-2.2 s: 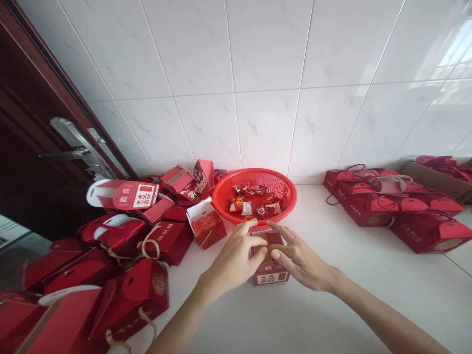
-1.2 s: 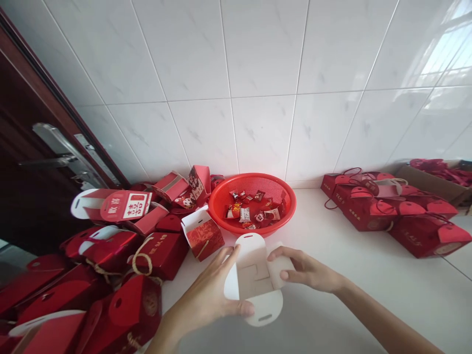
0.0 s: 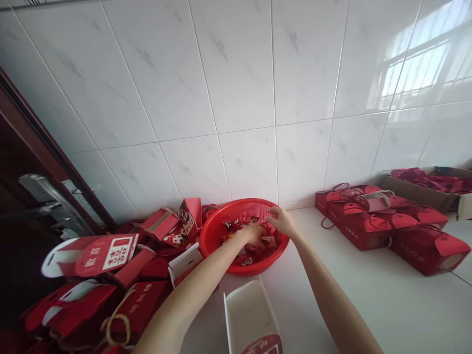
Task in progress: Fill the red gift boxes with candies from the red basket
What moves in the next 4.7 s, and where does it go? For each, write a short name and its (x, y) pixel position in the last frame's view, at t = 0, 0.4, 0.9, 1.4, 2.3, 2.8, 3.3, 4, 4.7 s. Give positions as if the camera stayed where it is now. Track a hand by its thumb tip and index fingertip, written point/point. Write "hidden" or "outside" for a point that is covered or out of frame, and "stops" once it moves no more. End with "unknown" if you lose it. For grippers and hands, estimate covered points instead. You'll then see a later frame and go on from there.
left hand: (262, 252)/(263, 243) (272, 239)/(273, 235) (255, 231)/(257, 232) (250, 257)/(254, 249) (258, 223)/(259, 221) (261, 221)/(263, 215) (235, 224)/(238, 225) (240, 239)/(245, 237) (241, 219)/(247, 215)
right hand: (267, 217)/(265, 213) (266, 212)/(266, 209) (264, 211)/(266, 210) (265, 214)/(265, 212) (262, 223)/(260, 214) (261, 222)/(265, 221) (270, 229)/(263, 230) (267, 226)/(262, 225) (265, 224)/(261, 223)

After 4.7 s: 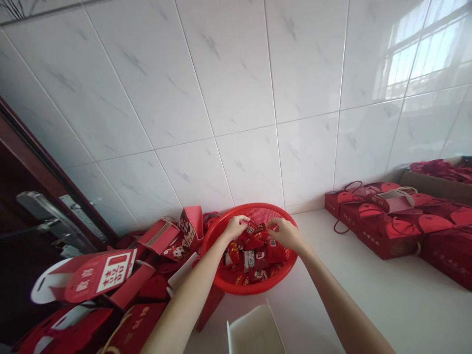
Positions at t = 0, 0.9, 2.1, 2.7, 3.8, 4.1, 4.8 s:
left hand: (245, 226)/(251, 222) (257, 241)/(258, 234) (263, 223)/(264, 214) (261, 237)/(261, 236) (268, 220)/(271, 215) (260, 218)/(262, 211) (237, 253)/(243, 241)
right hand: (271, 232)/(266, 231) (271, 232)/(267, 231) (264, 224)/(274, 228) (267, 217)/(269, 217) (268, 218)/(269, 218) (268, 217)/(270, 217) (266, 224)/(266, 224)

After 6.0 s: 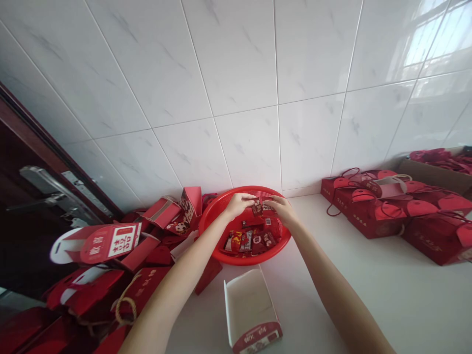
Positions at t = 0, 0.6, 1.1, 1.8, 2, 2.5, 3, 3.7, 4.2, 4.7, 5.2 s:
handful of wrapped candies: (262, 206) (267, 201) (268, 201) (274, 204) (273, 203) (271, 203) stops
silver and red wrapped candy: (247, 241) (247, 241) (247, 241) (247, 241) (247, 241) (242, 245) (243, 240) (258, 212) (251, 213) (247, 223) hidden
left hand: (257, 202)/(258, 199) (256, 207)/(260, 205) (256, 208)/(261, 207) (250, 220)/(256, 215) (250, 233)/(254, 230) (250, 242)/(246, 238) (243, 241)/(249, 237) (251, 218)/(253, 214) (243, 215)/(250, 217) (248, 221)/(255, 222) (264, 238)/(268, 236)

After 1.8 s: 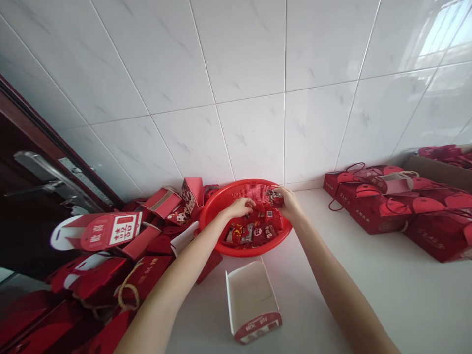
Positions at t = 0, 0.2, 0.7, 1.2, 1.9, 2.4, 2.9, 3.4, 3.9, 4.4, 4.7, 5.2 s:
silver and red wrapped candy: (247, 233) (247, 233) (245, 237) (247, 233) (262, 206) (254, 207) (250, 216) hidden hidden hidden hidden hidden
left hand: (251, 213)/(257, 208) (250, 225)/(255, 223) (250, 234)/(247, 230) (244, 233)/(250, 229) (252, 210)/(255, 207) (244, 207)/(252, 209) (249, 214)/(256, 215) (265, 231)/(269, 229) (252, 210)/(258, 205) (254, 240)/(262, 241) (254, 223)/(255, 223) (256, 230)/(265, 228)

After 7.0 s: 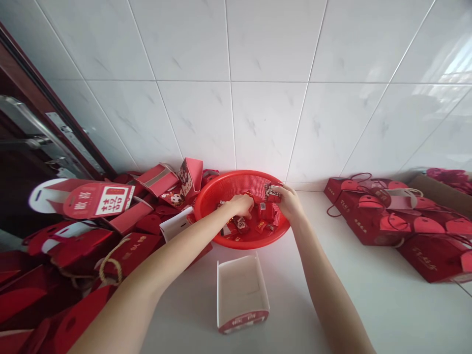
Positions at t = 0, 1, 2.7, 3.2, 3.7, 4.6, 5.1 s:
handful of wrapped candies: (273, 192) (269, 192) (278, 189) (276, 188) (250, 236) (242, 298) hidden
left hand: (248, 220)/(249, 216) (262, 183)/(263, 185) (265, 220)/(273, 220) (262, 213)/(265, 218) (234, 262)/(245, 247) (226, 271)/(224, 278) (243, 276)/(242, 276)
right hand: (271, 187)/(274, 187) (269, 187)/(273, 184) (278, 184)/(283, 183) (275, 183)/(280, 184) (258, 237)/(249, 222) (256, 271)/(248, 272) (237, 342)/(245, 315)

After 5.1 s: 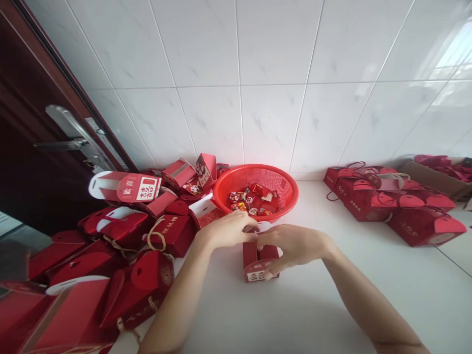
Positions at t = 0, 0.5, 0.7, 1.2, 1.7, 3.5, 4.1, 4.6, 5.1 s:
red gift box with white label: (261, 258) (265, 259) (269, 256) (275, 251) (284, 248) (395, 233) stops
dark red gift box with rope handles: (140, 289) (140, 289) (140, 289) (140, 289) (140, 289) (138, 295) (245, 273) (253, 262) (249, 262)
left hand: (261, 237)/(259, 240) (269, 238)/(269, 242) (271, 234)/(267, 245) (267, 237)/(274, 244) (274, 243)/(284, 243) (160, 265)/(160, 241) (250, 288)/(258, 248) (240, 254)/(250, 252) (248, 240)/(245, 227)
right hand: (261, 275)/(264, 262) (269, 261)/(273, 256) (273, 253)/(281, 253) (281, 240)/(286, 231) (270, 258)/(281, 236) (265, 270)/(255, 263) (269, 259)/(263, 247) (264, 266)/(260, 245) (267, 287)/(256, 287)

